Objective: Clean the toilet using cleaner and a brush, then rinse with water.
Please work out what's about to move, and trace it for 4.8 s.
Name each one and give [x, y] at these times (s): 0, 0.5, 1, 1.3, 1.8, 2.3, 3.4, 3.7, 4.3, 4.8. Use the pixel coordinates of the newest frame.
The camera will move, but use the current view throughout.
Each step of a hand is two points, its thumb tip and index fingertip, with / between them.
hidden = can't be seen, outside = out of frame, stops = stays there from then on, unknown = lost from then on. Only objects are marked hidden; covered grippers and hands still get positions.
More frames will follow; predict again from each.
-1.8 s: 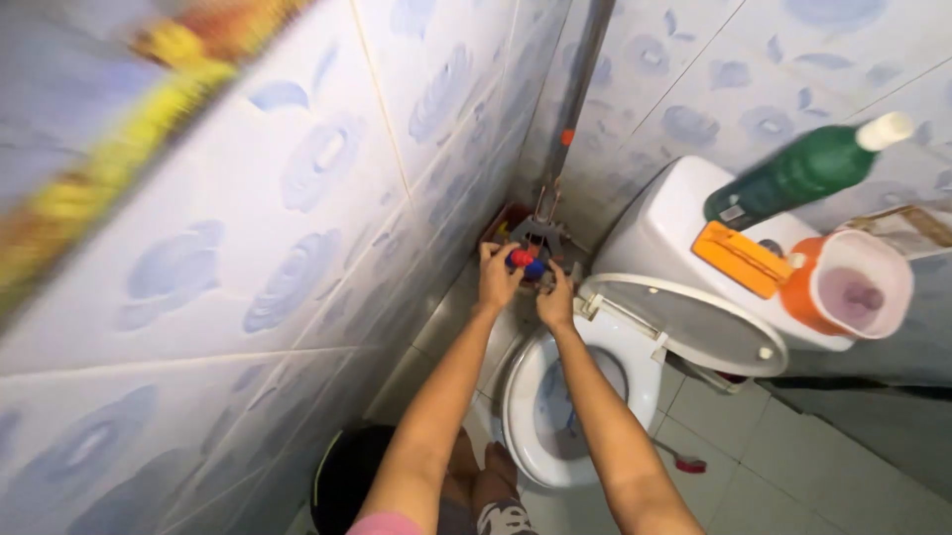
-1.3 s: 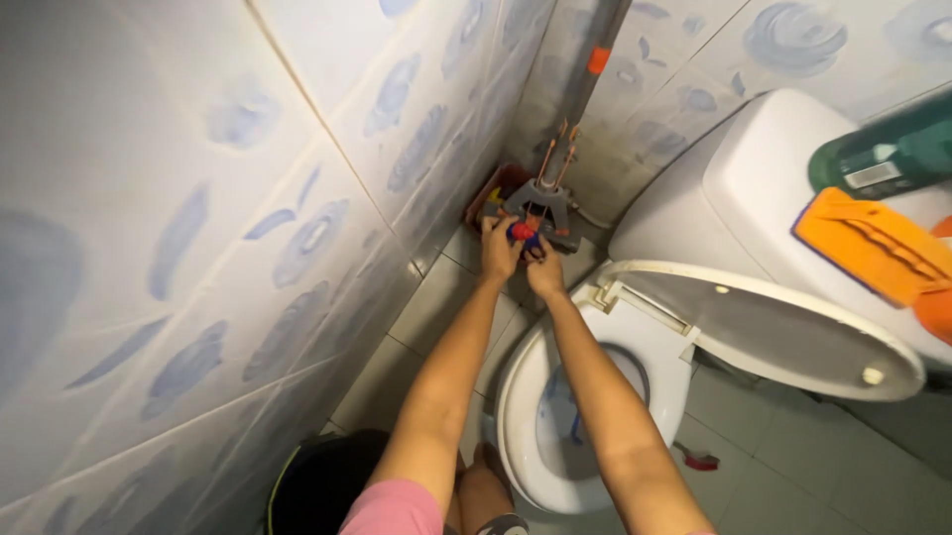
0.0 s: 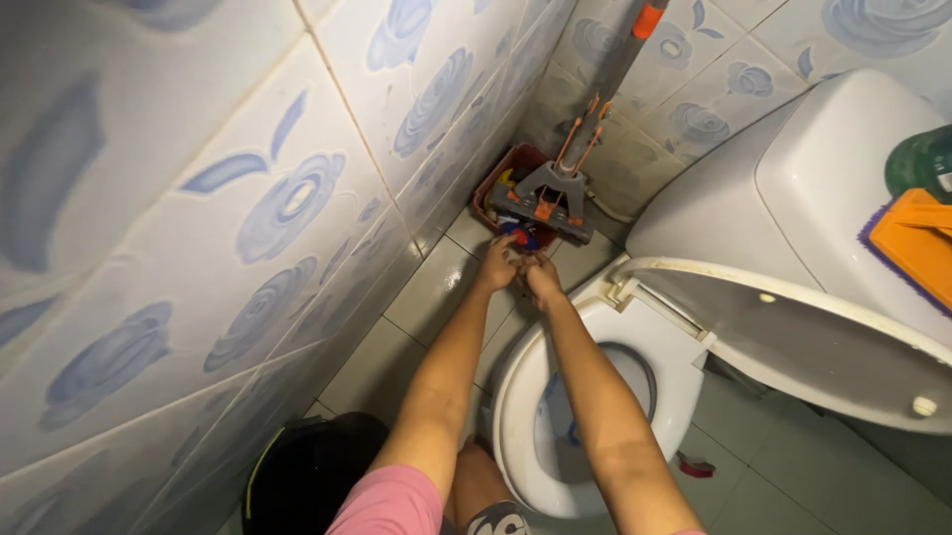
long gray toilet brush with red bristles: [686, 462] [686, 462] [686, 462] [686, 462] [686, 462] [686, 462] [686, 462] [686, 462] [686, 462] [632, 477]
left hand: [518, 260]/[517, 231] [511, 292]/[505, 280] [567, 349]/[568, 345] [637, 461]/[639, 452] outside outside outside outside [597, 482]/[596, 462] [578, 462]/[578, 451]
right hand: [522, 264]/[520, 249] [534, 330]/[526, 335] [640, 444]/[633, 459] [737, 531]/outside outside outside outside outside [606, 490]/[614, 471] [597, 478]/[606, 457]

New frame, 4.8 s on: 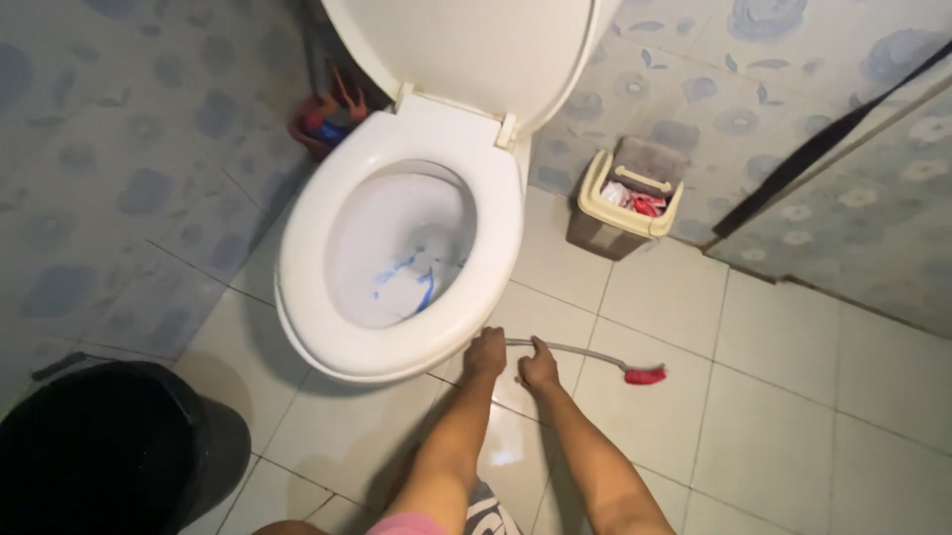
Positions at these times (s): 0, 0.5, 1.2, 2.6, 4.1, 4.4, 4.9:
long gray toilet brush with red bristles: [571, 349] [567, 366] [648, 353] [149, 212] [105, 208] [82, 187] [168, 213]
left hand: [498, 348]/[498, 337] [509, 382]/[499, 361] [569, 444]/[545, 399] [280, 327]/[309, 340] [284, 354]/[309, 365] [237, 346]/[284, 357] [327, 377]/[332, 361]
right hand: [525, 361]/[536, 337] [531, 363]/[559, 368] [612, 380]/[599, 370] [343, 361]/[334, 370] [314, 383]/[320, 365] [311, 385]/[325, 371] [338, 358]/[361, 339]

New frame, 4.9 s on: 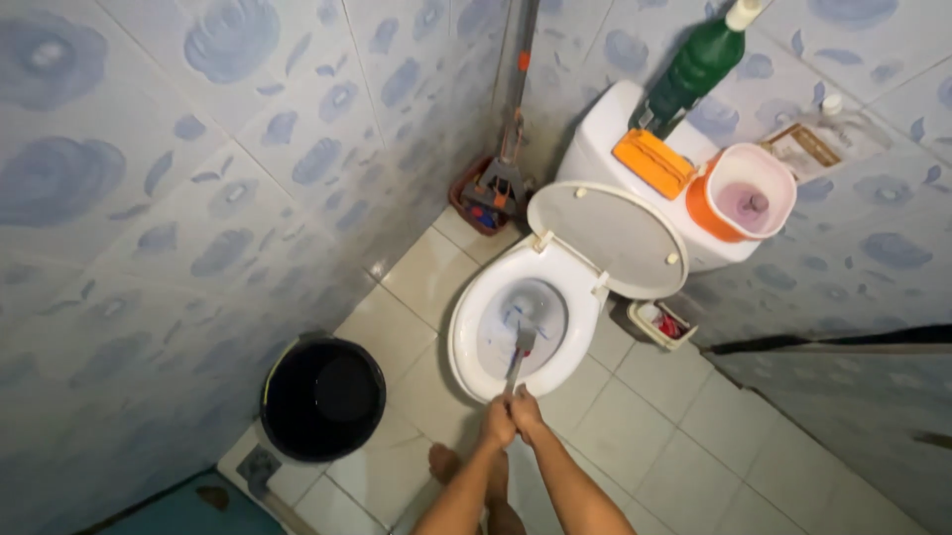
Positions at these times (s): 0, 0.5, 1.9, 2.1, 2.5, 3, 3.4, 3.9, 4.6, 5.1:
long gray toilet brush with red bristles: [515, 373] [534, 370] [533, 370] [531, 366] [535, 366] [532, 346] [537, 344] [541, 356] [532, 362] [542, 368]
left hand: [519, 408]/[517, 400] [544, 436]/[541, 428] [549, 393]/[543, 396] [552, 382]/[543, 386] [550, 372]/[539, 377] [551, 364]/[545, 369] [554, 357]/[546, 361] [561, 369]/[547, 373] [543, 384]/[537, 391] [550, 394]/[537, 413]
right hand: [507, 390]/[511, 379] [530, 390]/[533, 390] [531, 404]/[537, 401] [533, 401]/[538, 401] [531, 394]/[533, 396] [541, 377]/[541, 379] [543, 375]/[544, 377] [547, 386]/[547, 387] [532, 392]/[529, 396] [537, 401]/[540, 401]

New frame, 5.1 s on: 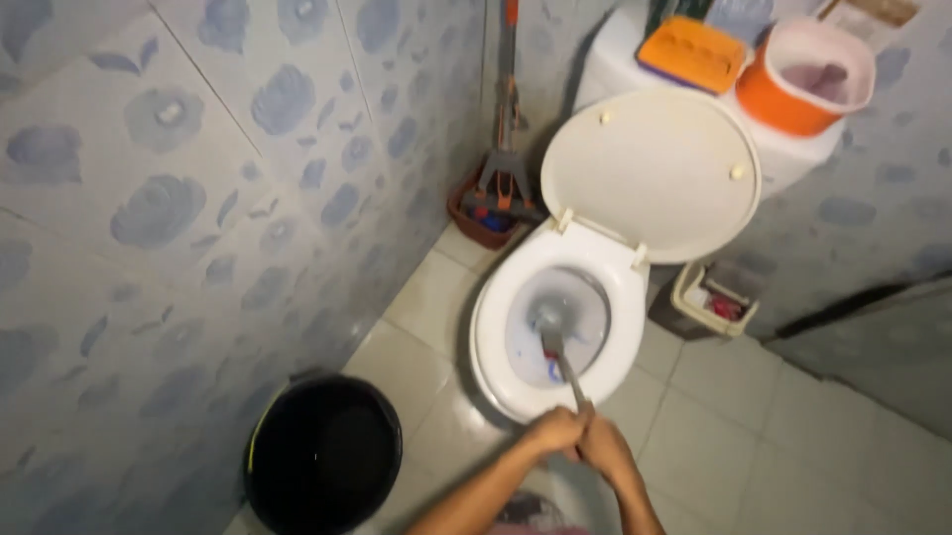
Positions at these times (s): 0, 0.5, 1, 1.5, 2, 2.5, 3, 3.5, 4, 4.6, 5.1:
long gray toilet brush with red bristles: [573, 385] [573, 387] [541, 384] [553, 371] [545, 364] [533, 354] [544, 360] [545, 355] [537, 351] [529, 387] [525, 397]
left hand: [590, 415]/[577, 444] [589, 406]/[584, 431] [553, 399]/[552, 407] [554, 381]/[557, 385] [562, 382]/[559, 390] [543, 374]/[538, 375] [544, 381]/[543, 376] [546, 377]/[546, 381] [533, 368]/[535, 374] [513, 410]/[517, 410] [498, 427]/[511, 414]
right hand: [573, 428]/[577, 430] [571, 432]/[574, 431] [534, 422]/[530, 425] [561, 412]/[550, 406] [566, 383]/[560, 374] [552, 372]/[537, 384] [564, 378]/[549, 380] [570, 386]/[559, 384] [573, 387]/[563, 387] [581, 374]/[570, 374] [597, 368]/[586, 368]

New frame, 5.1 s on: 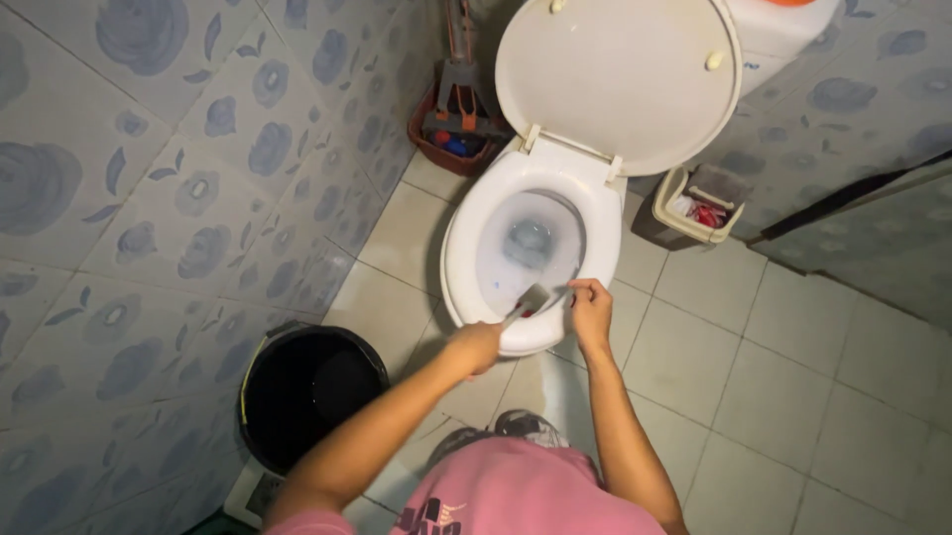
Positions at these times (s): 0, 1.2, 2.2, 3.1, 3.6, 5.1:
long gray toilet brush with red bristles: [507, 321] [504, 288] [544, 301] [551, 293] [531, 265] [498, 275]
left hand: [482, 354]/[494, 339] [505, 320]/[505, 313] [546, 316]/[553, 321] [553, 314]/[561, 310] [543, 279]/[548, 271] [491, 303]/[490, 298]
right hand: [580, 284]/[568, 284] [557, 287]/[548, 289] [583, 292]/[572, 292] [560, 296]/[546, 312] [539, 276]/[530, 285] [536, 304]/[526, 302]

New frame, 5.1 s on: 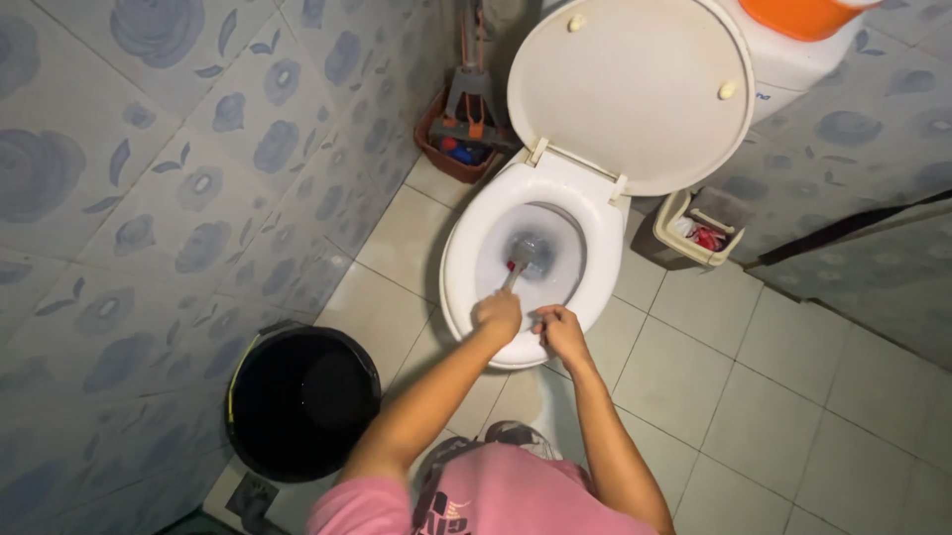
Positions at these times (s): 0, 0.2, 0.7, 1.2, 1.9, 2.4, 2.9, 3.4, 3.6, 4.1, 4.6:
long gray toilet brush with red bristles: [509, 282] [489, 292] [500, 280] [483, 303] [494, 314] [520, 296] [541, 295] [577, 316] [581, 320] [567, 324] [547, 308]
left hand: [501, 310]/[499, 305] [492, 312]/[488, 304] [497, 294]/[498, 292] [481, 329]/[479, 324] [514, 366]/[514, 342] [535, 309]/[529, 309] [568, 312]/[550, 311] [615, 317]/[629, 320] [618, 309]/[632, 312] [601, 312]/[616, 319] [579, 303]/[589, 308]
right hand: [546, 314]/[536, 312] [539, 314]/[526, 314] [566, 306]/[553, 302] [553, 313]/[540, 304] [525, 309]/[517, 323] [542, 320]/[525, 317] [568, 354]/[562, 318] [634, 344]/[619, 322] [655, 339]/[634, 317] [632, 343]/[616, 325] [607, 331]/[592, 313]

